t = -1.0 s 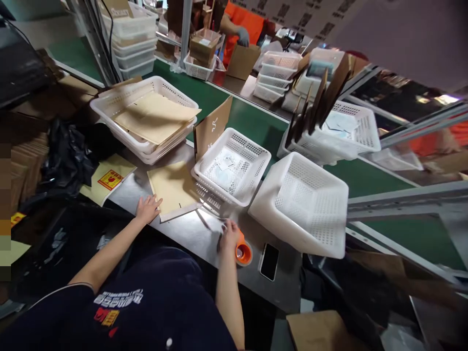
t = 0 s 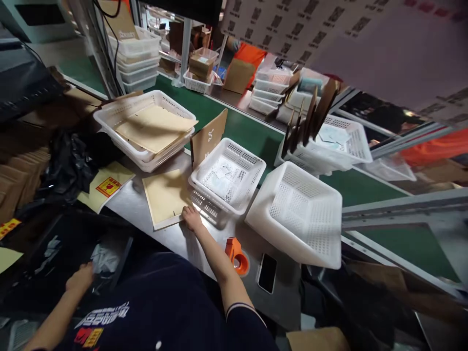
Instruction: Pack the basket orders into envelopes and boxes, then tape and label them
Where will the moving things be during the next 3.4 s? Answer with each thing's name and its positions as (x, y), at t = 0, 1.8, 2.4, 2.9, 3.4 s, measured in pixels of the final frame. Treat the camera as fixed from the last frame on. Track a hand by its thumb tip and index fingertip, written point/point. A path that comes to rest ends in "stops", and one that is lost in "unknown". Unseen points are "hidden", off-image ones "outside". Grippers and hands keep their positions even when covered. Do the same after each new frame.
tan padded envelope: (167, 198) (169, 201) (178, 203) (187, 206) (187, 201)
white shipping label: (223, 176) (223, 176) (232, 176) (234, 166) (214, 233)
left hand: (100, 269)/(104, 260) (151, 234)/(159, 225) unknown
right hand: (187, 219)/(182, 215) (195, 195)/(195, 198) (231, 169)/(237, 166) (242, 156)/(239, 154) (205, 219)/(200, 189)

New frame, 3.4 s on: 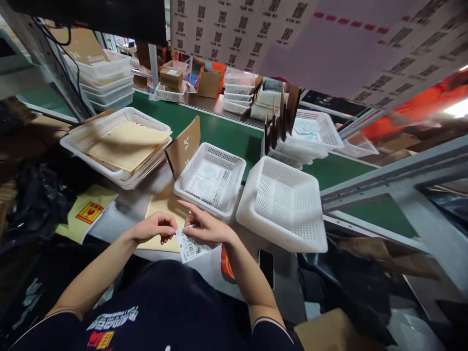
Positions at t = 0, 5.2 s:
right hand: (184, 232)/(176, 201) (250, 348)/(291, 309)

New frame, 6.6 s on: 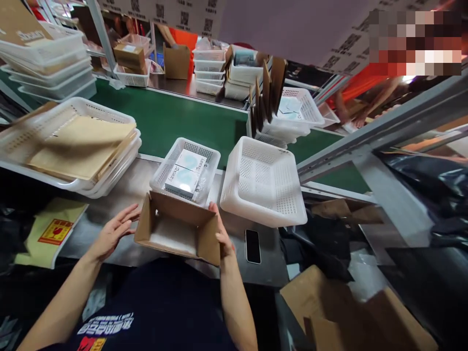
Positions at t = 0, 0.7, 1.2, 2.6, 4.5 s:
brown cardboard box: (178, 228) (164, 240) (164, 245) (171, 243) (172, 245)
orange tape dispenser: hidden (225, 244) (225, 244) (161, 230) (158, 235)
left hand: (133, 220)/(138, 203) (147, 222)/(144, 207) (127, 256)/(142, 222) (142, 222)/(145, 214) (127, 233)/(140, 217)

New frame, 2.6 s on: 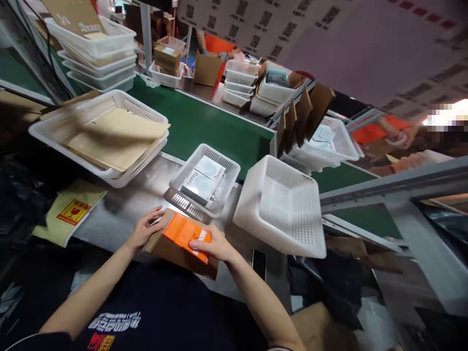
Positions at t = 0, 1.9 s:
left hand: (163, 222)/(164, 214) (146, 230)/(157, 216)
right hand: (192, 243)/(194, 244) (176, 243)/(190, 247)

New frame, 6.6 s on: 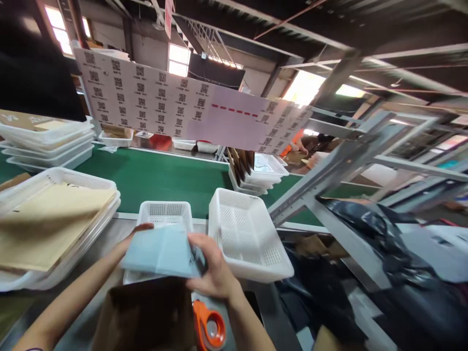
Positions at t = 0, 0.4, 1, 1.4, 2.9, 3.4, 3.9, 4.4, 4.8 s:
light blue product box: (167, 240) (147, 269) (142, 318) (154, 303) (132, 325) stops
light blue product box: (159, 260) outside outside stops
clear bubble wrap: hidden hidden (166, 243) (166, 243) (175, 240) (172, 242) (171, 242) (161, 234) (164, 272)
right hand: (183, 276)/(185, 237) outside/(130, 334) outside/(158, 331) (191, 274)/(186, 269) (180, 245)/(177, 232) (183, 241)/(181, 237) (182, 241)/(188, 229) (186, 249)/(191, 226) (180, 268)/(177, 267)

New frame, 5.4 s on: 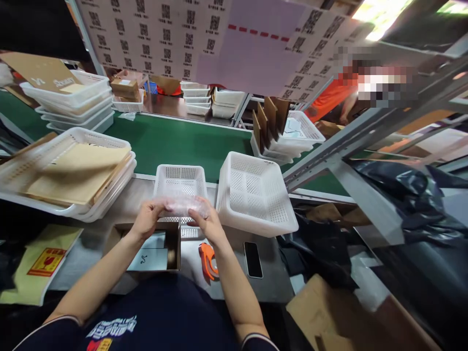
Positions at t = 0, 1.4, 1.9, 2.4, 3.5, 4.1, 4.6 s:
brown cardboard box: (144, 248) (144, 248) (144, 248) (144, 248) (165, 257) (162, 260) (161, 255)
clear bubble wrap: (180, 207) (168, 250) (173, 252) (174, 244) hidden hidden hidden
left hand: (170, 203)/(168, 207) (178, 237)/(171, 241) (174, 247)/(171, 238) (174, 263)/(180, 257) (149, 256)/(141, 239) (152, 282)/(157, 254) (148, 247)/(139, 234)
right hand: (189, 209)/(190, 201) (196, 222)/(197, 217) (179, 207)/(176, 204) (186, 206)/(182, 199) (187, 260)/(189, 251) (178, 286)/(180, 243) (193, 251)/(205, 236)

